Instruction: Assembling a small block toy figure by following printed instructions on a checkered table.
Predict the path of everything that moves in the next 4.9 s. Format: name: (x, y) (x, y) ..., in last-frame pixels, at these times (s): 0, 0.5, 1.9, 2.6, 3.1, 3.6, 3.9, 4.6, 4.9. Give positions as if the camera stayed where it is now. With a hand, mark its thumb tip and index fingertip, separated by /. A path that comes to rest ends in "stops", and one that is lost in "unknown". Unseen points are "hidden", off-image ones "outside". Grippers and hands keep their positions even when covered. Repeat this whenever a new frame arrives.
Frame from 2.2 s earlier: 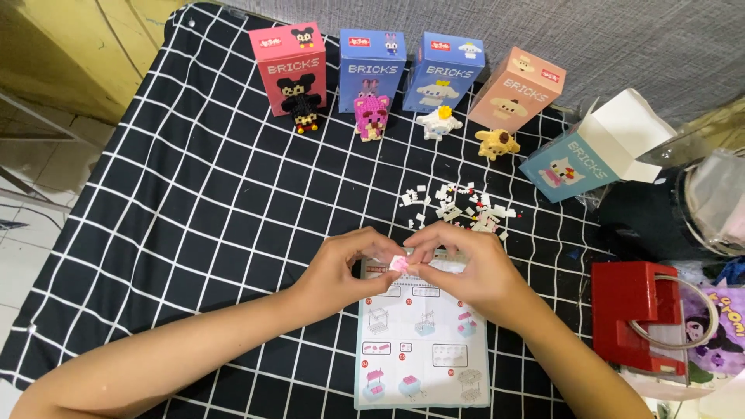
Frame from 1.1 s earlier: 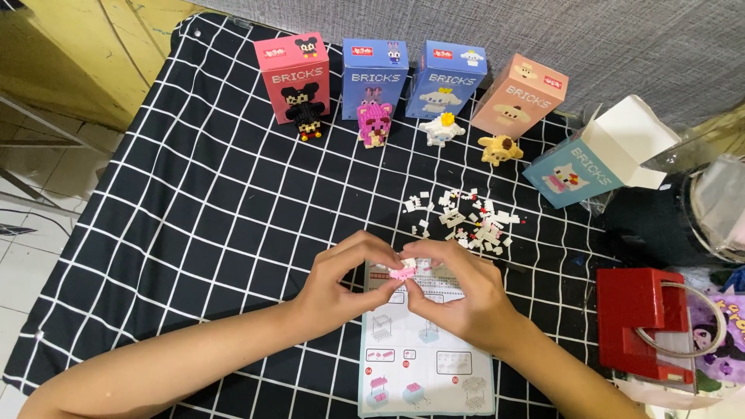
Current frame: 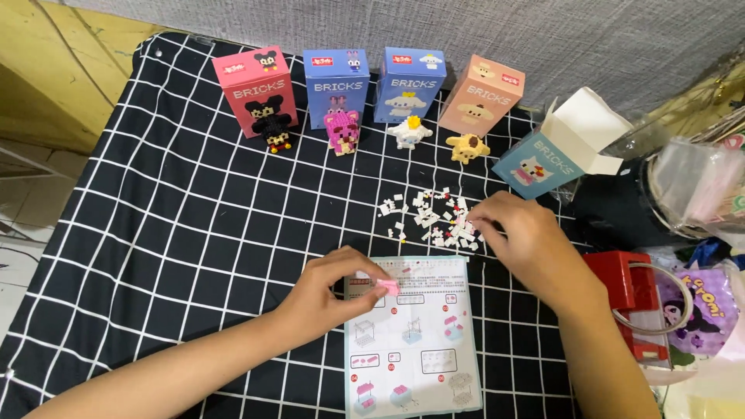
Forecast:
left hand: (384, 294)/(393, 280) (388, 313)/(388, 283) (380, 312)/(386, 284) (386, 313)/(386, 282) (386, 315)/(385, 285) (383, 313)/(378, 288) (382, 314)/(377, 289) (380, 305)/(395, 275) (386, 306)/(391, 263)
right hand: (475, 224)/(469, 223) (461, 218)/(466, 233) (403, 294)/(407, 285) (386, 300)/(384, 296) (387, 295)/(379, 294) (389, 289)/(391, 297) (385, 287)/(388, 295) (393, 298)/(383, 270) (392, 296)/(393, 261)

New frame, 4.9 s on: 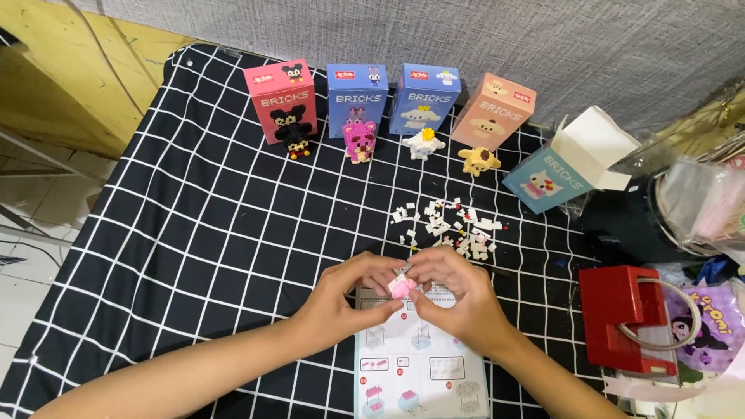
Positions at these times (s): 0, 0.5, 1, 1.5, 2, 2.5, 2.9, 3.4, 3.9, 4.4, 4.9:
pink and white block figure: (400, 286) (395, 296) (393, 296) (391, 293) (393, 288) (395, 293) (398, 292) (387, 273) (389, 265) (394, 278) (393, 284)
left hand: (399, 308)/(405, 266) (395, 311)/(394, 278) (393, 311)/(394, 277) (393, 308)/(394, 271) (389, 301)/(395, 268) (394, 308)/(400, 282) (395, 306)/(403, 284) (385, 280)/(400, 261) (393, 277)/(396, 261) (398, 299)/(390, 271) (400, 308)/(387, 279)
right hand: (405, 299)/(407, 265) (401, 308)/(401, 289) (399, 306)/(399, 295) (399, 303)/(396, 293) (403, 307)/(395, 278) (401, 305)/(396, 288) (415, 293)/(399, 283) (507, 229)/(498, 209) (494, 239)/(488, 241) (484, 245)/(482, 245) (440, 295)/(430, 286)

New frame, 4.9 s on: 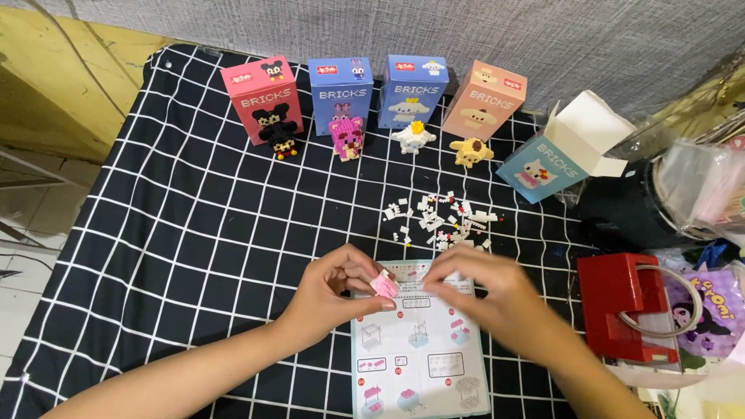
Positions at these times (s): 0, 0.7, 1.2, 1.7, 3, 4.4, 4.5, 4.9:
left hand: (392, 310)/(377, 281) (394, 322)/(381, 290) (393, 321)/(384, 294) (388, 315)/(383, 291) (391, 310)/(395, 284) (387, 295)/(396, 269) (386, 293)/(393, 268) (389, 295)/(389, 279)
right hand: (432, 295)/(422, 286) (395, 310)/(400, 304) (396, 308)/(388, 286) (392, 304)/(382, 281) (397, 303)/(390, 274) (406, 286)/(395, 275) (405, 285)/(394, 274) (396, 286)/(392, 273)

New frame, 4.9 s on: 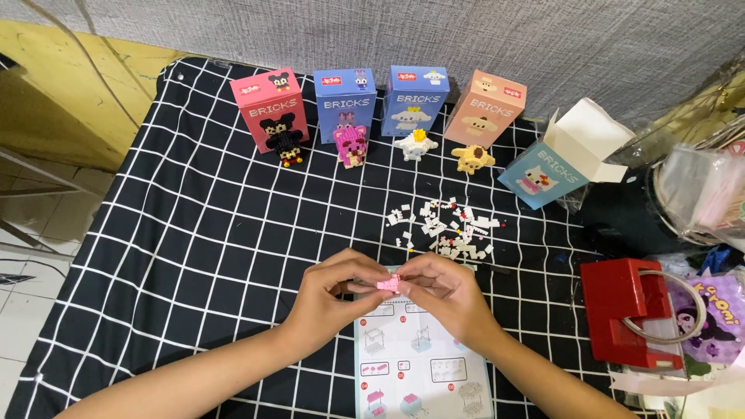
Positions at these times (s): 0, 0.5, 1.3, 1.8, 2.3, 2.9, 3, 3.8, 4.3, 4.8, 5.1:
pink and white block figure: (389, 284) (386, 289) (387, 306) (390, 306) stops
left hand: (391, 298)/(390, 282) (393, 302)/(391, 286) (377, 319)/(409, 291) (391, 324)/(407, 299) (385, 319)/(404, 288) (382, 314)/(404, 278) (381, 314)/(403, 275) (384, 315)/(404, 274) (382, 317)/(404, 273) (378, 315)/(403, 266) (379, 314)/(405, 262)
right hand: (398, 289)/(394, 276) (398, 297)/(390, 282) (444, 242)/(443, 240) (440, 250)/(440, 247) (419, 293)/(411, 289) (404, 303)/(394, 297) (403, 303)/(393, 297) (405, 303)/(393, 302) (402, 303)/(393, 302) (397, 295)/(403, 299) (401, 299)/(405, 298)

